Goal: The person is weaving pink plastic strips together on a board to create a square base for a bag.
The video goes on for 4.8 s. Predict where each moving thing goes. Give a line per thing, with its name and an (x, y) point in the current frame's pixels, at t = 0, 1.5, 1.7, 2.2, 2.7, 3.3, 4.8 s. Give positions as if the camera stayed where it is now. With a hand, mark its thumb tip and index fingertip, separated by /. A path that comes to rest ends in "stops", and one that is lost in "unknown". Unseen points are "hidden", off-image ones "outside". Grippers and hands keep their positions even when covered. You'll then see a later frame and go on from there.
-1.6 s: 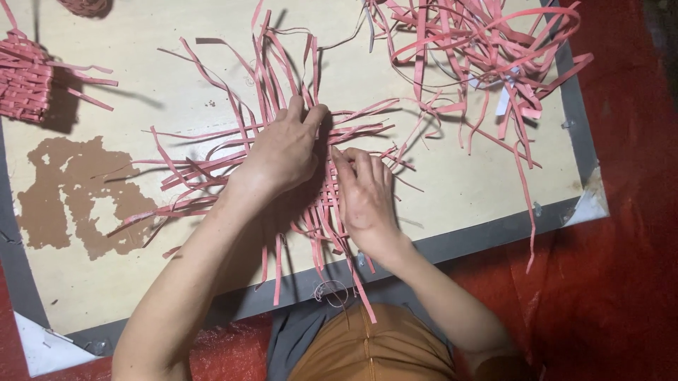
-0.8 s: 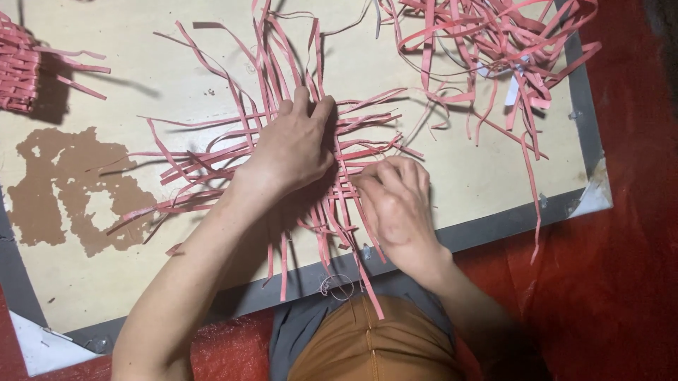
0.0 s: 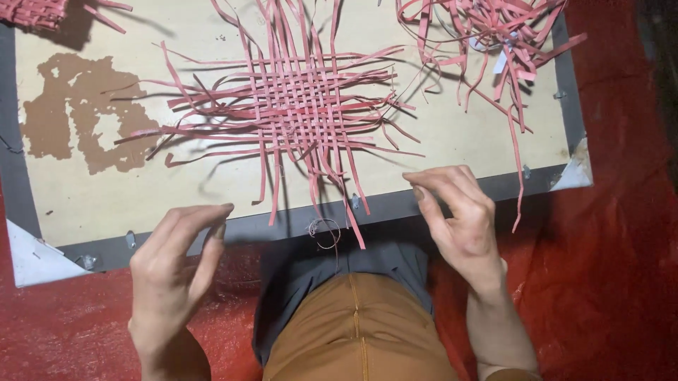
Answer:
pink woven strip base: (299, 104) (293, 104) (289, 94) (290, 105) (292, 110) stops
left hand: (216, 230)/(226, 210) (336, 125)/(341, 88) (334, 121)/(341, 76) (262, 93)/(266, 57) (266, 92)/(274, 56) (266, 95)/(280, 64) (263, 96)/(282, 63)
right hand: (419, 187)/(410, 179) (324, 19)/(331, 25) outside (306, 74)/(302, 52) (313, 78)/(306, 51) (314, 79)/(310, 63) (316, 75)/(311, 59)

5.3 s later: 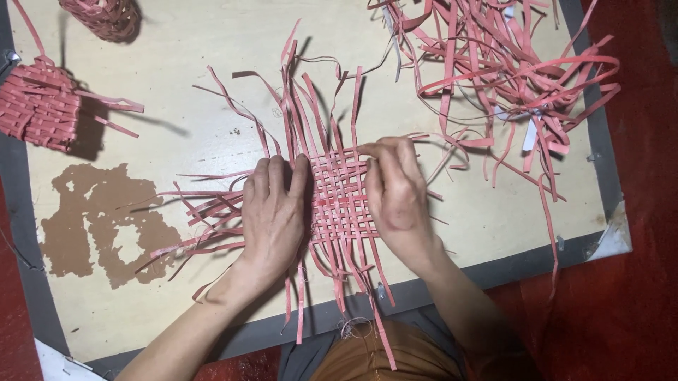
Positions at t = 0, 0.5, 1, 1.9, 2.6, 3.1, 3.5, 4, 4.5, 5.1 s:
left hand: (285, 196)/(302, 158) (286, 197)/(300, 160) (285, 199)/(300, 161) (289, 196)/(304, 158) (297, 218)/(318, 174) (361, 211)/(363, 164) (357, 206)/(361, 165) (356, 205)/(359, 161) (354, 206)/(351, 155) (356, 205)/(356, 157)
right hand: (375, 163)/(358, 149) (352, 188)/(355, 158) (352, 188)/(348, 161) (374, 225)/(357, 183) (380, 236)/(369, 197) (382, 246)/(367, 203) (377, 244)/(365, 201) (377, 242)/(366, 204) (377, 244)/(363, 192) (378, 242)/(358, 185)

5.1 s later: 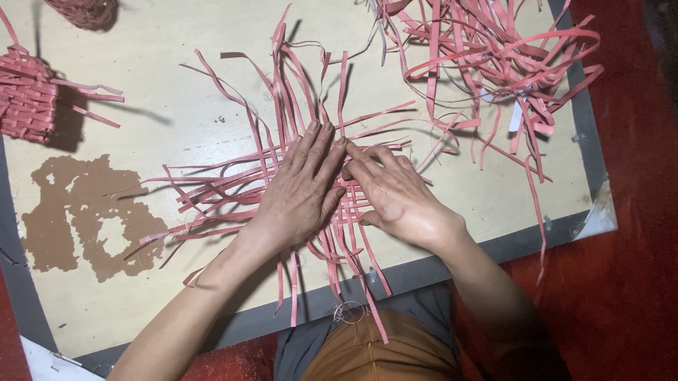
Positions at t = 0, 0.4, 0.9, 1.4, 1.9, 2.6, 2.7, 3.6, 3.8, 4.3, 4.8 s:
left hand: (346, 189)/(344, 140) (345, 189)/(345, 142) (342, 191)/(348, 146) (341, 195)/(345, 144) (298, 193)/(305, 155) (280, 169)/(288, 143) (279, 168)/(289, 143) (279, 172)/(291, 143) (280, 172)/(290, 146) (280, 172)/(294, 139) (284, 173)/(307, 139)
right hand: (369, 225)/(347, 168) (364, 228)/(350, 162) (363, 230)/(342, 140) (364, 230)/(336, 129) (347, 212)/(337, 132) (332, 160)/(328, 133) (332, 160)/(329, 135) (332, 159)/(329, 131) (333, 158)/(334, 137) (333, 159)/(329, 129) (336, 157)/(321, 128)

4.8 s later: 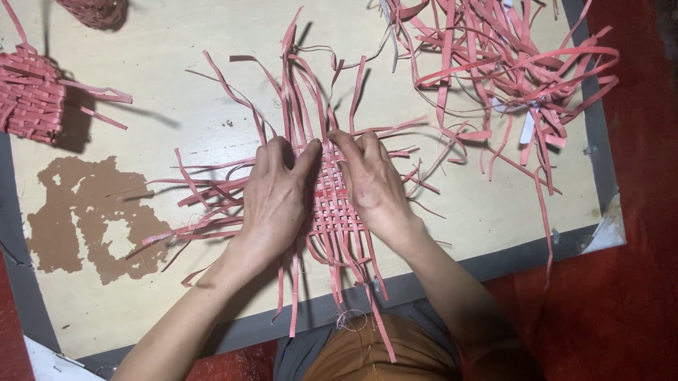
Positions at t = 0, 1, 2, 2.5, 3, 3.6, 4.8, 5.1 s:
left hand: (292, 180)/(316, 146) (264, 188)/(276, 156) (293, 192)/(302, 153) (315, 185)/(314, 149) (317, 184)/(314, 150) (317, 185)/(314, 151) (305, 183)/(300, 147) (305, 185)/(299, 150)
right hand: (345, 165)/(331, 136) (346, 171)/(333, 152) (354, 161)/(348, 132) (356, 164)/(350, 131) (352, 165)/(351, 127) (352, 162)/(344, 133) (347, 161)/(337, 139) (347, 161)/(340, 145)

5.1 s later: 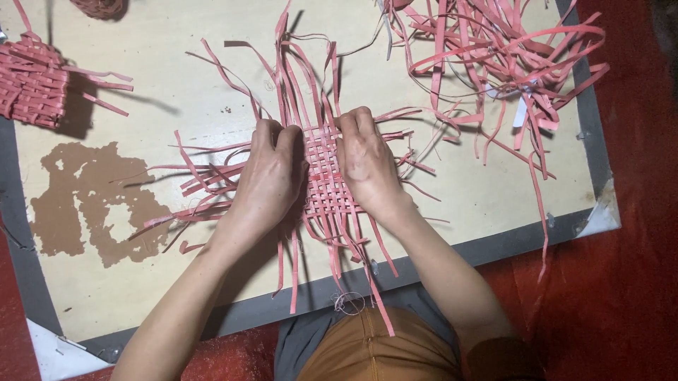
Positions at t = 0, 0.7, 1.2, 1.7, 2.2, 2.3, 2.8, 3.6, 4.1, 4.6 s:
left hand: (302, 169)/(295, 133) (302, 165)/(297, 136) (301, 166)/(297, 136) (300, 169)/(298, 135) (202, 275)/(220, 264) (238, 299)/(262, 270) (302, 199)/(328, 165) (338, 136)/(349, 117) (331, 137)/(344, 112) (325, 139)/(342, 112)
right hand: (343, 143)/(336, 127) (344, 141)/(337, 131) (342, 141)/(338, 123) (341, 144)/(331, 118) (395, 150)/(379, 124) (404, 162)/(386, 141) (371, 214)/(365, 191) (350, 221)/(362, 189) (349, 214)/(355, 187) (350, 212)/(354, 188)

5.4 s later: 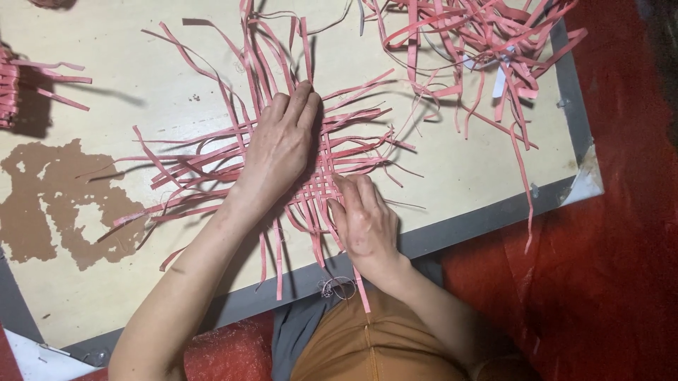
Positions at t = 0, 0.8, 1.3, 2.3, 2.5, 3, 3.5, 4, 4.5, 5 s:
left hand: (299, 128)/(315, 96) (296, 116)/(309, 96) (297, 148)/(298, 106) (299, 148)/(298, 106) (299, 148)/(298, 107) (298, 151)/(299, 108) (302, 150)/(299, 107) (220, 174)/(236, 120) (265, 165)/(270, 132) (272, 139)/(276, 112)
right hand: (334, 203)/(334, 180) (337, 189)/(333, 173) (327, 141)/(326, 110) (322, 152)/(315, 116) (323, 151)/(317, 116) (335, 163)/(324, 120) (338, 173)/(324, 113) (329, 137)/(312, 107) (304, 132)/(293, 107) (303, 125)/(291, 101)

